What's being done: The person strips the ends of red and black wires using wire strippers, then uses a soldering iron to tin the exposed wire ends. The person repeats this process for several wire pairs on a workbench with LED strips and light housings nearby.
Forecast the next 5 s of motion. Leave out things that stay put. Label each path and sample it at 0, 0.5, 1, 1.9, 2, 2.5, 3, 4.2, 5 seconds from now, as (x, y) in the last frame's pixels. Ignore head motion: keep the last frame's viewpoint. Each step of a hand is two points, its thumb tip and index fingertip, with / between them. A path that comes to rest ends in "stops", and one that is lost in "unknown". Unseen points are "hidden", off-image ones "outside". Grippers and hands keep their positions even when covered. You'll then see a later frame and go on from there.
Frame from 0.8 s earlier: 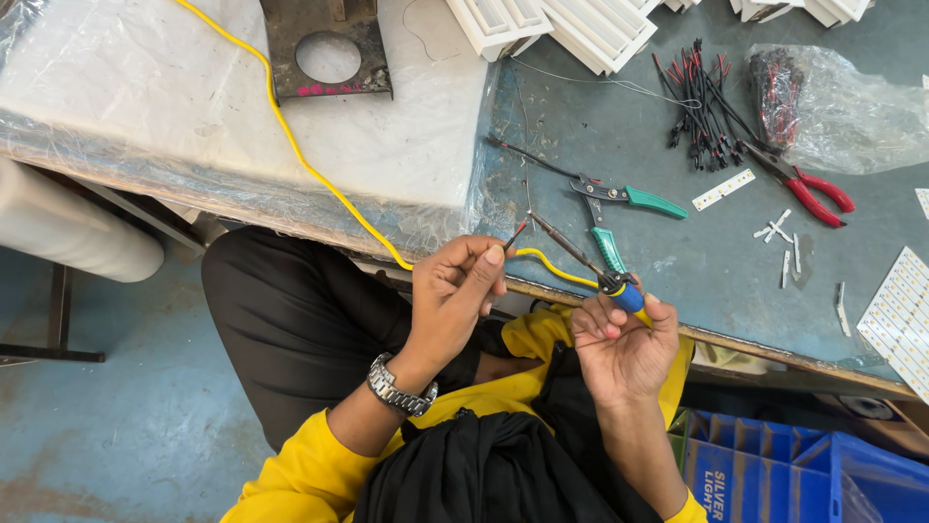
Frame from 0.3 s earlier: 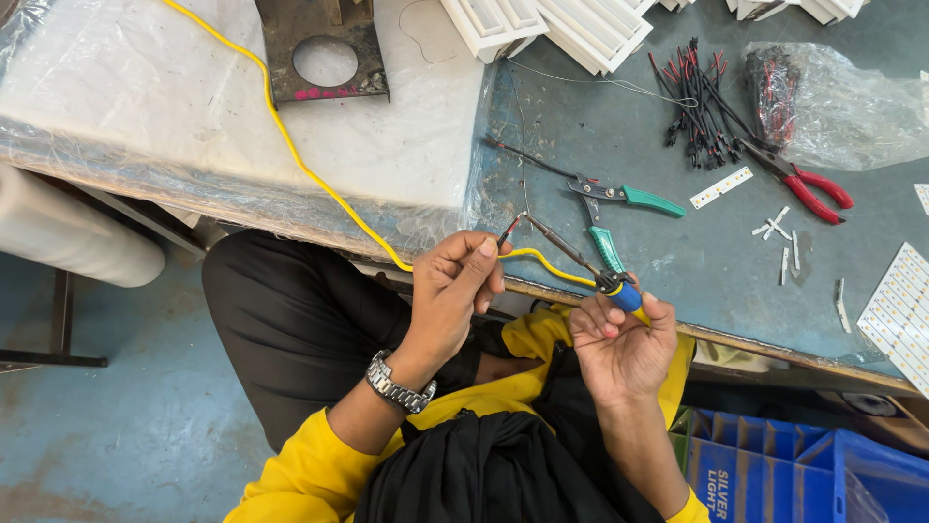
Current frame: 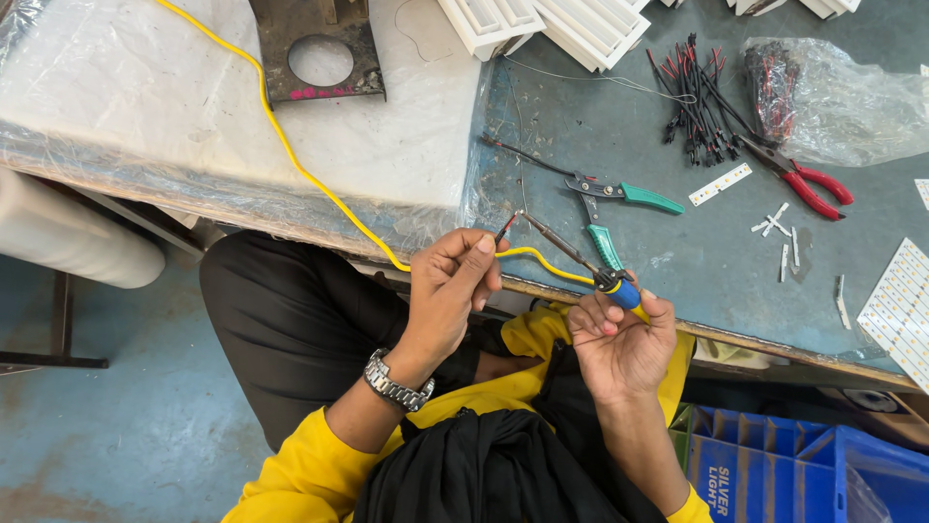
blue and yellow soldering iron: (605, 279) (605, 279) (605, 280) (605, 281) (605, 280) (603, 282) (601, 283) (626, 183) hidden
red and black wire pair: (501, 234) (497, 234) (498, 234) (500, 238) (498, 239) (496, 238) (494, 238) (461, 233) (468, 272)
left hand: (486, 242)/(505, 248) (482, 242)/(501, 248) (483, 242)/(502, 247) (485, 247)/(504, 252) (484, 247)/(503, 252) (483, 246)/(500, 250) (481, 247)/(498, 250) (446, 238)/(470, 247) (456, 279)/(475, 285)
right hand: (648, 293)/(629, 281) (647, 294)/(629, 280) (646, 293)/(628, 280) (646, 295)/(629, 280) (647, 294)/(628, 280) (644, 297)/(627, 283) (643, 297)/(624, 282) (703, 202)/(675, 186) unknown

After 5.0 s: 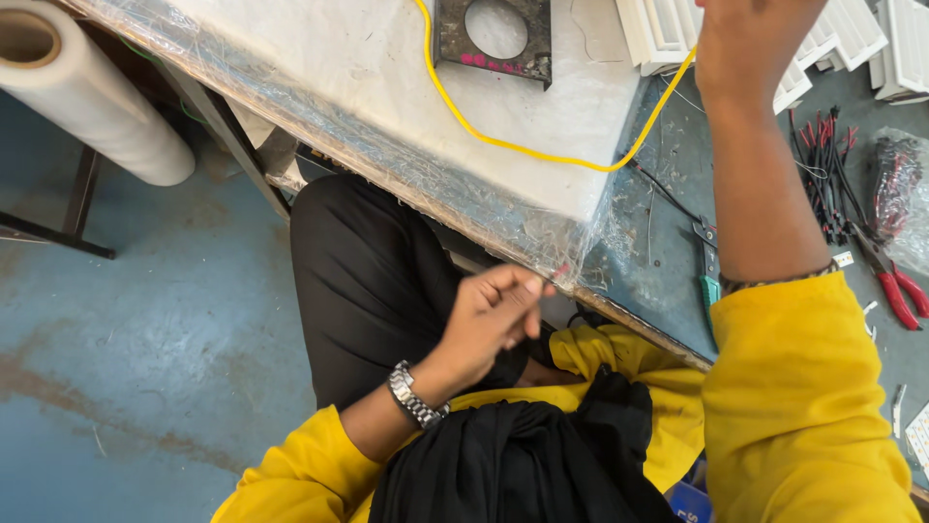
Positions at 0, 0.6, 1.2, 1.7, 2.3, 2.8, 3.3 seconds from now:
red and black wire pair: (547, 280) (586, 343) (626, 334) (686, 372) (728, 319) (721, 321) (730, 324)
red and black wire pair: (666, 195) (666, 195) (666, 195) (666, 195) (631, 195) (774, 140) hidden
left hand: (534, 284)/(550, 295) (570, 345)/(581, 353) (616, 344)/(614, 345) (694, 388)/(694, 382) (605, 195)/(605, 183) (706, 138)/(703, 127) (419, 33)/(406, 21)

